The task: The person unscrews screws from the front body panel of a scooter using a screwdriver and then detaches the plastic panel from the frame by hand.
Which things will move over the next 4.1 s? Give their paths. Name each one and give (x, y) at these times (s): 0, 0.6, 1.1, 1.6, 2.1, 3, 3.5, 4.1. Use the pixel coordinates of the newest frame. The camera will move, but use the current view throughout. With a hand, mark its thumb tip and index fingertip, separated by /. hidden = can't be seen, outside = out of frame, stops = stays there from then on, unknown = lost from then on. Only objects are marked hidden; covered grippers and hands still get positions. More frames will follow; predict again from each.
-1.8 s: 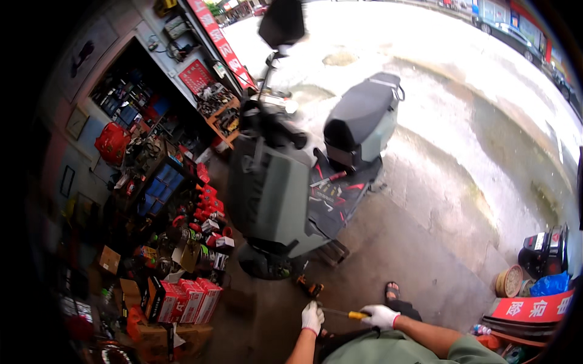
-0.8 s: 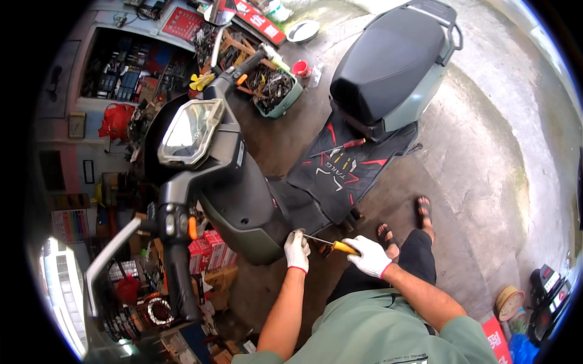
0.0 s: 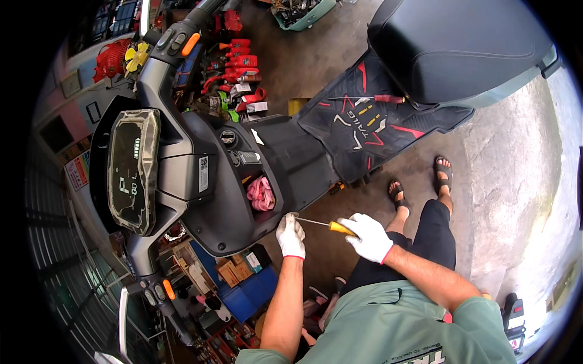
yellow-handled screwdriver: (332, 226) (331, 228) (329, 205) (332, 225) (329, 238) (331, 233) (332, 220) (328, 206)
right hand: (349, 238)/(342, 221) (346, 240)/(339, 224) (346, 208)/(336, 197) (349, 235)/(342, 221) (344, 253)/(338, 233) (343, 245)/(338, 228) (348, 228)/(340, 215) (347, 210)/(339, 199)

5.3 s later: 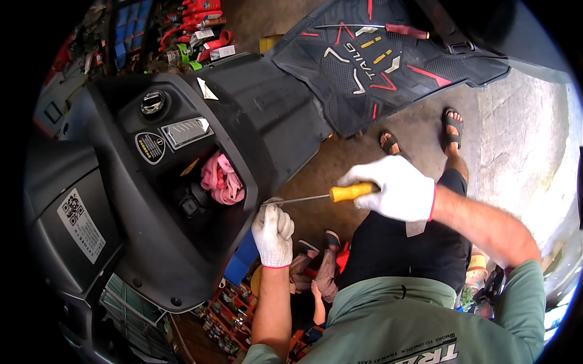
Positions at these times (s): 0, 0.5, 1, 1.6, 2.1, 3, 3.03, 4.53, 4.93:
yellow-handled screwdriver: (333, 195) (320, 172) (336, 197) (335, 205) (331, 189) (293, 150) (297, 156) (310, 169) (284, 162)
left hand: (270, 203)/(278, 212) (261, 211)/(270, 223) (264, 207)/(271, 219) (268, 205)/(276, 216) (266, 206)/(272, 223) (254, 215)/(271, 195) (254, 216)/(271, 196) (265, 214)/(267, 203) (264, 211)/(271, 200)
right hand: (360, 202)/(348, 182) (351, 169)/(334, 157) (361, 206)/(348, 186) (359, 218)/(348, 197) (361, 198)/(349, 180) (321, 134)/(302, 129) (327, 142)/(307, 135) (351, 162)/(333, 151) (321, 147)/(301, 137)

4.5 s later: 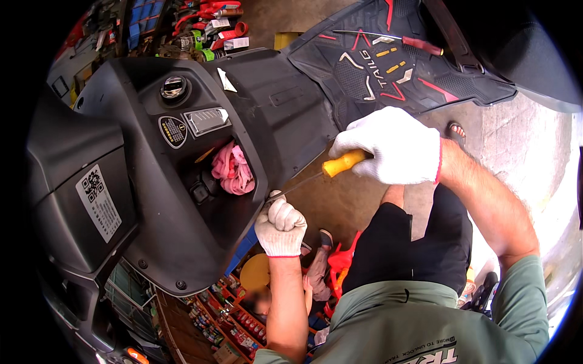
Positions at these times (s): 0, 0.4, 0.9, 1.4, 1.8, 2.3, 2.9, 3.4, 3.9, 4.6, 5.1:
yellow-handled screwdriver: (326, 169) (303, 160) (289, 160) (360, 158) (432, 176) (408, 70) (403, 45) stops
long red-handled screwdriver: (401, 39) (401, 39) (401, 39) (401, 39) (401, 39) (401, 39) (403, 42) (428, 109) (406, 182) (397, 212) (360, 223)
small black plastic cover: hidden hidden (267, 210) (287, 220) (369, 209) (357, 212) (349, 219) (344, 217) (386, 223) (334, 226) (299, 223)
left hand: (269, 207)/(273, 197) (269, 204)/(277, 194) (255, 220)/(265, 227) (282, 223)/(285, 228) (363, 216)/(363, 223) (356, 222)/(355, 224) (341, 224)/(345, 224) (332, 217)/(340, 209) (376, 219)/(381, 211) (324, 209)/(334, 210) (284, 205)/(296, 198)
right hand: (359, 167)/(344, 154) (333, 149)/(315, 138) (317, 150)/(299, 143) (386, 156)/(379, 141) (421, 194)/(423, 186) (419, 88)/(413, 70) (410, 43)/(417, 41) (437, 140)/(439, 122) (393, 211)/(397, 203) (415, 236)/(418, 208) (390, 224)/(382, 206)

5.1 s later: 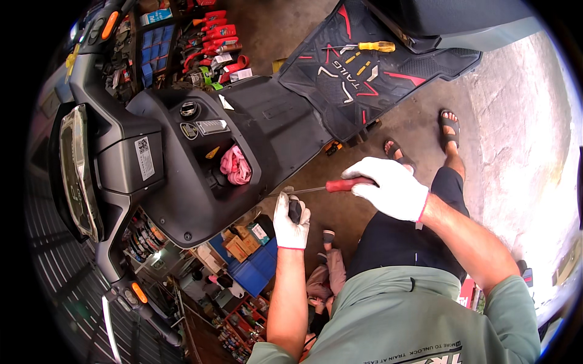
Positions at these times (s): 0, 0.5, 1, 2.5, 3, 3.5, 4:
long red-handled screwdriver: (326, 187) (318, 184) (319, 182) (312, 176) (312, 173) (312, 169) (311, 175)
small black plastic cover: (295, 210) (289, 207) (292, 207) (329, 202) stops
left hand: (280, 194)/(290, 189) (275, 192)/(283, 190) (277, 191)/(285, 189) (311, 179)/(321, 184) (310, 174)/(319, 177) (313, 180)/(321, 180) (313, 176)/(321, 178)
right hand: (358, 189)/(351, 176) (349, 184)/(341, 173) (350, 182)/(343, 171) (342, 175)/(332, 158) (337, 170)/(335, 177) (352, 164)/(331, 154) (337, 172)/(329, 153)

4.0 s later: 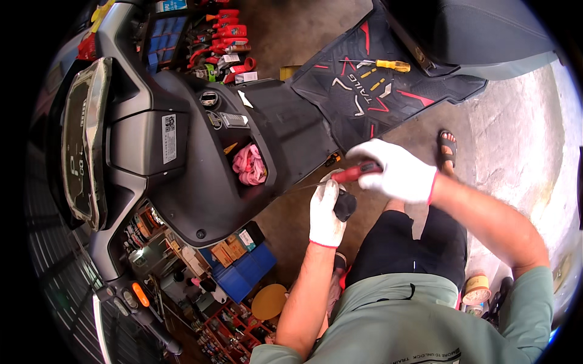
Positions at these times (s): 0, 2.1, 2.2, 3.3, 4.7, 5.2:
long red-handled screwdriver: (333, 178) (336, 176) (337, 176) (338, 178) (337, 172) (335, 166)
small black plastic cover: (344, 206) (349, 205) (350, 206) (350, 207) (298, 215) (300, 214)
left hand: (331, 180)/(337, 183) (335, 182)/(342, 188) (336, 181)/(343, 189) (336, 181)/(344, 184) (283, 207)/(273, 197) (285, 206)/(274, 196)
right hand: (361, 178)/(353, 159) (377, 155)/(369, 166) (376, 158)/(368, 165) (377, 166)/(370, 159) (374, 161)/(364, 144) (371, 150)/(364, 142)

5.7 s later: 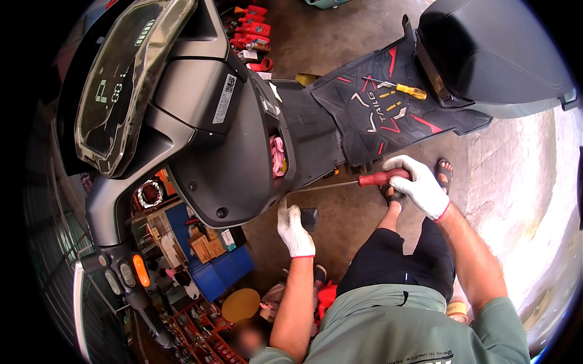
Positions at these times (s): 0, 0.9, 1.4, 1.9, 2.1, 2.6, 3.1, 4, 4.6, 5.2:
long red-handled screwdriver: (359, 181) (351, 167) (368, 176) (383, 236) (365, 250) (300, 256) (286, 229) (238, 146) (227, 134) (235, 130)
small black plastic cover: (309, 219) (307, 216) (314, 217) (312, 254) (308, 262) (270, 271) (248, 254) (214, 157) (202, 119) (240, 91)
left hand: (296, 207)/(284, 196) (294, 205)/(284, 196) (299, 206)/(289, 194) (297, 241)/(300, 239) (294, 251)/(296, 251) (262, 268)/(264, 269) (241, 250)/(240, 248) (211, 147)/(211, 146) (200, 112)/(199, 111) (240, 84)/(241, 83)
right hand: (394, 178)/(387, 166) (386, 155)/(379, 152) (401, 167)/(392, 166) (416, 230)/(410, 226) (395, 246)/(389, 239) (317, 257)/(315, 252) (294, 231)/(295, 226) (237, 154)/(242, 151) (228, 147)/(230, 143) (228, 144)/(232, 140)

